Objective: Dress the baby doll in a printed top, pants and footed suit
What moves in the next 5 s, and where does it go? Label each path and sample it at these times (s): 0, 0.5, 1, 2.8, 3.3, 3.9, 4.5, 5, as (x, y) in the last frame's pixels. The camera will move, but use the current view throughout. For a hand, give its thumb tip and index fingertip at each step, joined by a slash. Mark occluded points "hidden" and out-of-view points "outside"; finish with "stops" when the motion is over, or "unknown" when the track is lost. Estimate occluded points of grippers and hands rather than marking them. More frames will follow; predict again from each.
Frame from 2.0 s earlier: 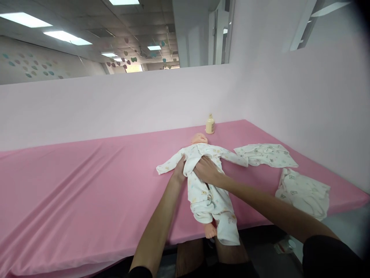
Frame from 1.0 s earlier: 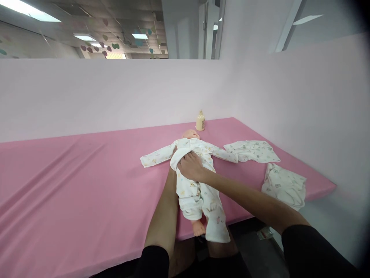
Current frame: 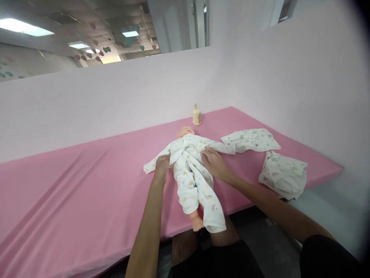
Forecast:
printed long-sleeved baby top: (188, 144) (191, 141) (201, 144) (202, 138) (206, 136) stops
left hand: (171, 151)/(167, 151) (204, 143)/(204, 144) (211, 141)/(209, 140) (196, 128)/(193, 131) (202, 143)/(198, 143) (207, 150)/(201, 152) (200, 151)/(198, 146) (195, 149)/(195, 150)

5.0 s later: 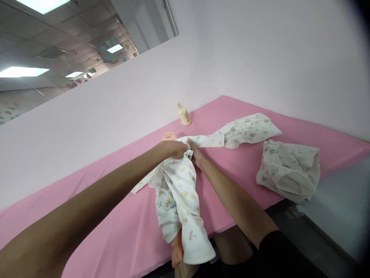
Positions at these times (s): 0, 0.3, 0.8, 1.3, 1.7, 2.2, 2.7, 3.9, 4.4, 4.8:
printed long-sleeved baby top: (184, 140) (184, 140) (184, 140) (184, 140) (184, 140) (184, 140) (184, 140) (184, 140) (165, 154) (164, 160)
printed baby pants: (179, 195) (177, 196) (179, 196) (181, 197) (180, 198) (180, 201) (179, 202) hidden (176, 220) (176, 220)
left hand: (178, 157)/(179, 157) (178, 147)/(180, 147) (179, 146)/(180, 143) (166, 244)/(176, 234) (160, 245)/(169, 238) outside/(171, 275) unknown

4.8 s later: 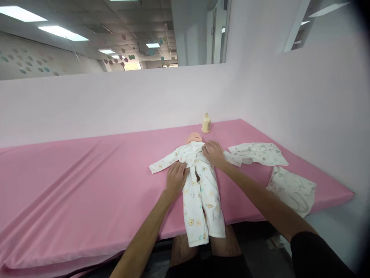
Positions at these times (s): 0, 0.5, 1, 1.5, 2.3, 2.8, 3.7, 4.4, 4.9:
left hand: (185, 166)/(187, 166) (179, 173)/(180, 167) (177, 170)/(176, 174) (190, 168)/(190, 170) (192, 161)/(194, 155) (193, 164)/(196, 164) (194, 159)/(196, 159) stops
right hand: (205, 147)/(204, 150) (213, 152)/(212, 151) (219, 168)/(223, 169) (214, 167)/(211, 164) (197, 158)/(199, 159) unknown

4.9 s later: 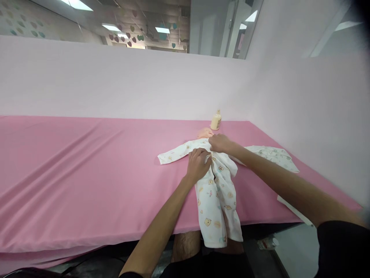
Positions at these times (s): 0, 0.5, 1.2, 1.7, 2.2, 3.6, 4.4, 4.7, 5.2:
printed long-sleeved baby top: (205, 145) (211, 144) (210, 144) (210, 145) (211, 147) (225, 147) (192, 154) (181, 156) (181, 160)
left hand: (210, 157)/(211, 155) (210, 148)/(210, 146) (205, 146)/(204, 151) (207, 143)/(206, 143) (208, 145)/(209, 143) (186, 135)/(188, 136) unknown
right hand: (213, 149)/(212, 147) (214, 145)/(219, 144) (217, 145)/(223, 145) (209, 140)/(210, 141) (209, 141)/(211, 141) (230, 134)/(231, 138) (197, 144)/(195, 144) (191, 151)/(188, 148) (194, 153)/(186, 145)

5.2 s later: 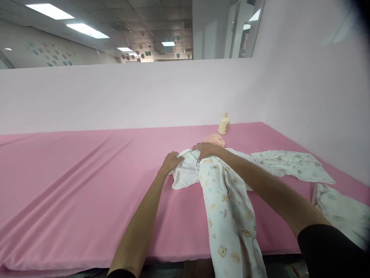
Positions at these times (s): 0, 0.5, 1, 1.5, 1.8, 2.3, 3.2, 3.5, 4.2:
baby doll: (214, 141) (221, 138) (220, 140) (221, 139) (221, 139) (219, 140) (231, 137) (226, 139) (222, 139)
printed long-sleeved baby top: (187, 170) (189, 172) (190, 173) (187, 172) (188, 173) (186, 175) (244, 164) (247, 166) (250, 169)
left hand: (182, 159)/(177, 161) (182, 159)/(177, 162) (181, 158)/(177, 160) (178, 162)/(174, 163) (179, 165)/(176, 165) (188, 160)/(185, 159) (235, 149)/(232, 148) (239, 160)/(237, 152) (241, 159)/(239, 156)
right hand: (200, 161)/(192, 153) (204, 153)/(201, 145) (190, 159)/(185, 156) (190, 155)/(190, 152) (190, 152)/(188, 146) (182, 155)/(180, 149) (266, 166)/(278, 172) (285, 158)/(293, 163) (263, 158)/(269, 164)

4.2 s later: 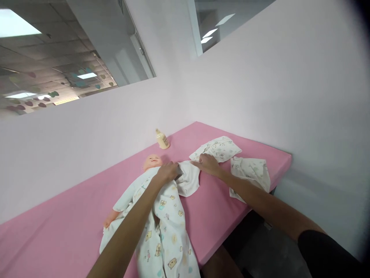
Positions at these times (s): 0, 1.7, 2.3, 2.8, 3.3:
printed long-sleeved baby top: (188, 177) (196, 171) (198, 170) (200, 171) (201, 171)
left hand: (177, 173)/(178, 169) (185, 169)/(187, 163) (188, 166)/(189, 164) (190, 165)/(187, 163) (191, 164)/(188, 161)
right hand: (193, 161)/(201, 163) (198, 158)/(204, 161) (202, 152)/(208, 156) unknown

